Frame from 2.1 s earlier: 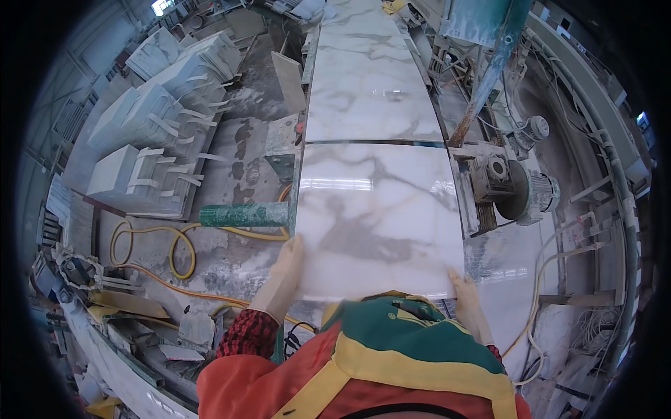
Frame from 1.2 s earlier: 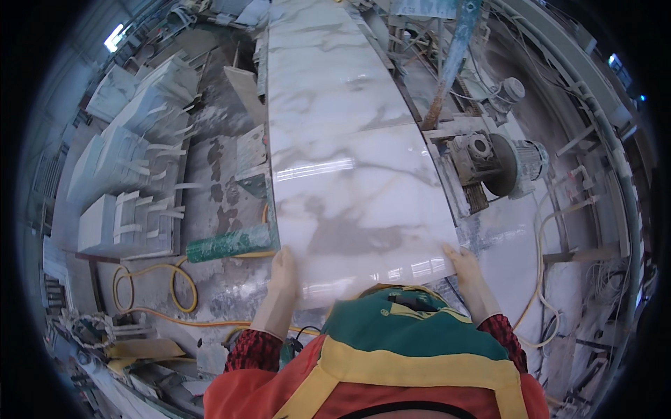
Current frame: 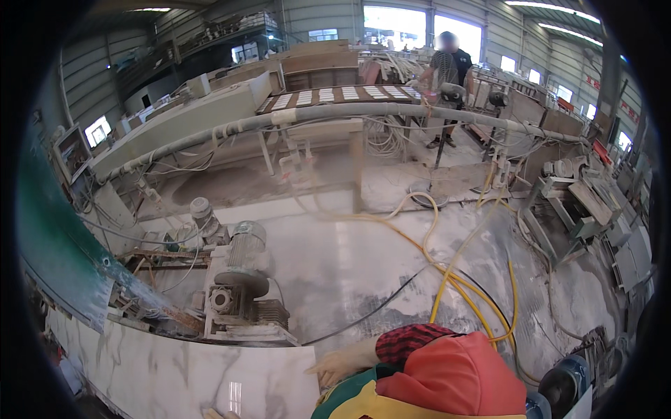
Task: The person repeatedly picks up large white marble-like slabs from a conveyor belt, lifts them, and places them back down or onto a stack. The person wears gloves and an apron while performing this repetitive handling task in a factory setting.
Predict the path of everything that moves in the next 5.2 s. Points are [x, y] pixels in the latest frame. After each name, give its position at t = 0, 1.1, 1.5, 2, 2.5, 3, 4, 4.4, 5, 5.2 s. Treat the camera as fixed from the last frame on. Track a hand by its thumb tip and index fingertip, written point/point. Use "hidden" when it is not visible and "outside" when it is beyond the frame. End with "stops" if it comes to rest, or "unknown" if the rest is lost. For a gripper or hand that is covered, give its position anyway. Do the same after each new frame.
white marble slab with a broad grey patch: [252, 390] [245, 380] [234, 374] [228, 398] stops
left hand: [231, 413]/[209, 408] [313, 404]/[281, 391] [302, 411]/[275, 395] outside/[277, 409] outside outside [479, 299]/[472, 300] [506, 309]/[502, 309] [493, 294]/[488, 293] [520, 309]/[517, 309]
right hand: [324, 377]/[309, 374] [373, 340]/[364, 340] [406, 329]/[402, 329] [366, 333]/[368, 330] [411, 352]/[410, 348] [422, 340]/[421, 336] [572, 369]/[583, 367] [572, 393]/[577, 402] stops

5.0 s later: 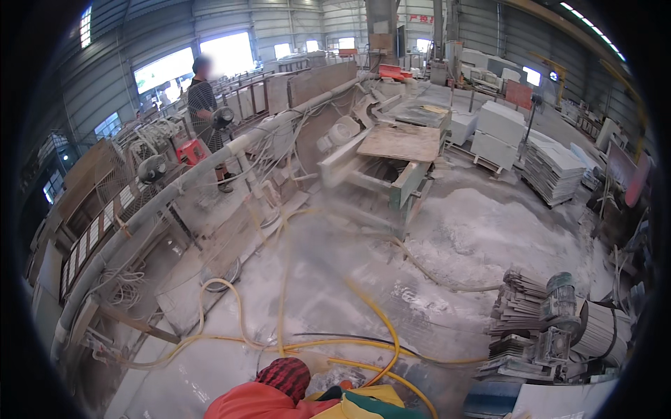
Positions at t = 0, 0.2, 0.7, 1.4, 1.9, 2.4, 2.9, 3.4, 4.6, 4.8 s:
left hand: [326, 371]/[323, 368] [370, 365]/[369, 362] [415, 346]/[415, 341] [462, 373]/[478, 370] [493, 383]/[513, 380] [514, 414]/[533, 407] [513, 411]/[529, 406] [513, 410]/[529, 406] [509, 409]/[523, 405] [509, 409]/[522, 406]
right hand: [513, 413]/[530, 410] [511, 414]/[529, 411] [500, 418]/[519, 418] outside outside outside outside outside outside outside

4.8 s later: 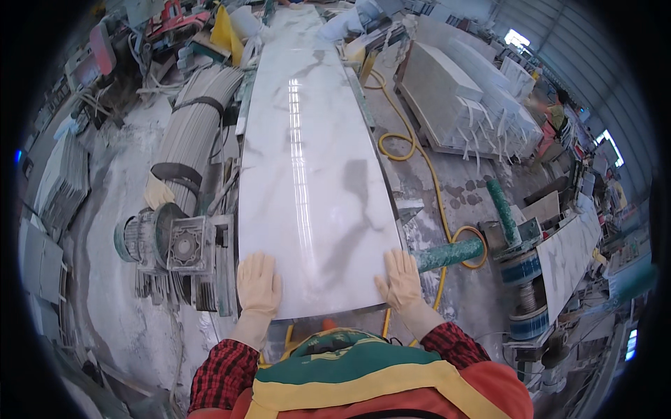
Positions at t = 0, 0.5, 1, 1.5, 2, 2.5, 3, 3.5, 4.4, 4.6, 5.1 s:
white marble slab with a diagonal grey vein: [318, 233] [315, 232] [314, 236] [320, 238] [323, 246] [324, 254] [324, 252] [321, 252] [323, 256] stops
left hand: [278, 278]/[271, 260] [279, 283]/[271, 264] [280, 286]/[272, 266] [281, 287]/[273, 270] [283, 290]/[273, 270] [270, 321]/[267, 303] [272, 307]/[271, 291] [265, 296]/[257, 277] [258, 232]/[248, 214] [261, 269]/[251, 251] [270, 360]/[264, 341]
right hand: [380, 278]/[391, 255] [363, 194]/[370, 176] [366, 191]/[374, 174] [382, 291]/[398, 271] [387, 311]/[402, 293] [385, 311]/[404, 292] [390, 305]/[406, 290] [383, 310]/[396, 302] [387, 323]/[397, 315] [384, 321]/[394, 313] [381, 323]/[391, 314]

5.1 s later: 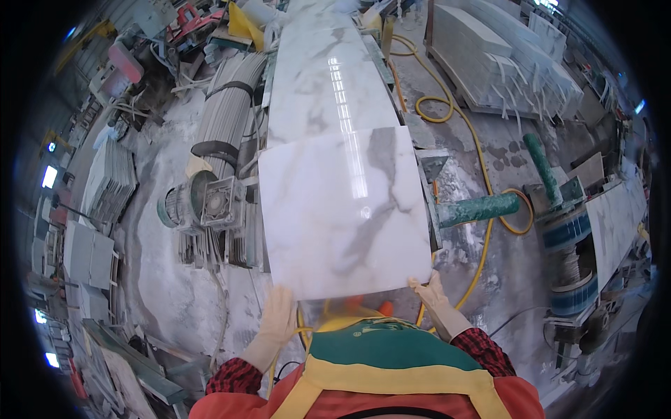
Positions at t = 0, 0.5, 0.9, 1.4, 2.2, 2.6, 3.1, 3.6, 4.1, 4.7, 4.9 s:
white marble slab with a diagonal grey vein: [344, 212] [348, 214] [356, 219] [361, 216] [563, 239] [552, 272] [561, 268] [567, 262] [574, 259] stops
left hand: [292, 311]/[288, 292] [296, 180]/[295, 156] [314, 146]/[304, 148] [310, 134]/[295, 126] [519, 182]/[506, 188] [543, 213]/[524, 215] [551, 214]/[535, 215] [556, 213]/[541, 213] stops
right hand: [409, 280]/[422, 272] [405, 282]/[428, 274] [400, 287]/[386, 287] [378, 292]/[378, 281] [587, 284]/[588, 286] [571, 304]/[566, 311] [554, 331]/[549, 328] [553, 326]/[545, 329] [555, 325]/[563, 318] [561, 319]/[552, 325] [565, 315]/[557, 318]

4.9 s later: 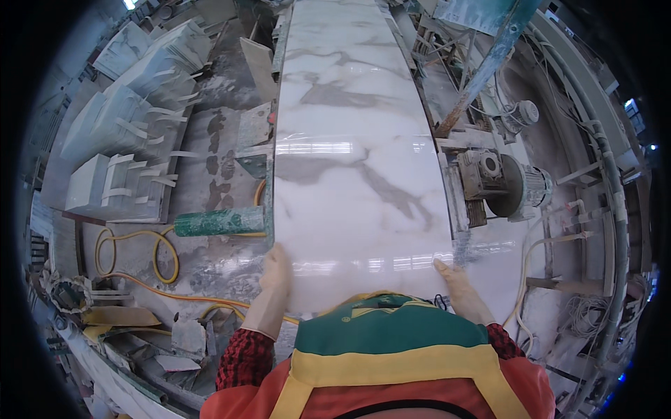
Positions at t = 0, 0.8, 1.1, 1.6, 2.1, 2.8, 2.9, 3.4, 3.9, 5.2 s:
white marble slab with a diagonal grey vein: [362, 218] [360, 202] [357, 197] [350, 193] [348, 205] [344, 187] [353, 185] [355, 184] [348, 183] [355, 183]
left hand: [276, 244]/[275, 252] [320, 219]/[309, 190] [325, 210]/[312, 182] [318, 206]/[305, 182] [298, 300]/[298, 296] [294, 267]/[305, 265] [296, 262]/[303, 260] [313, 290]/[304, 279] [300, 356]/[301, 354] [305, 351]/[307, 350]
right hand: [437, 261]/[435, 259] [405, 230]/[418, 200] [379, 183]/[395, 155] unknown

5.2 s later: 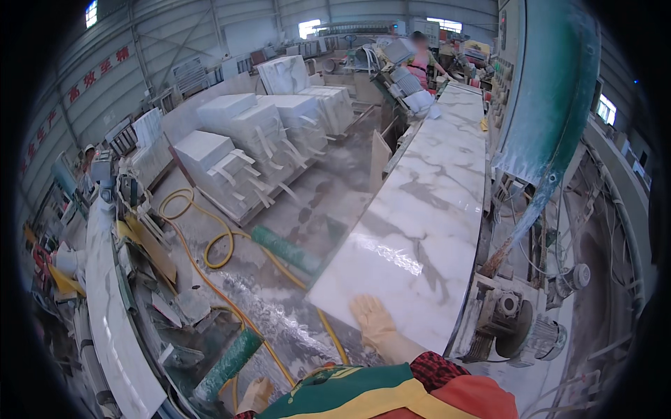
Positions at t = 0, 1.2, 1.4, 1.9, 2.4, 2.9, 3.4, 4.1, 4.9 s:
white marble slab with a diagonal grey vein: [396, 278] [399, 255] [388, 249] hidden hidden hidden hidden hidden hidden
left hand: [270, 385]/[273, 387] outside outside/[287, 417] outside outside outside outside outside outside
right hand: [364, 323]/[353, 302] [356, 299]/[351, 283] [381, 316]/[373, 300] [244, 369]/[234, 353] [165, 400]/[155, 387] [138, 384]/[131, 377] [137, 386]/[130, 372] [151, 393]/[141, 385] [145, 366]/[140, 351]

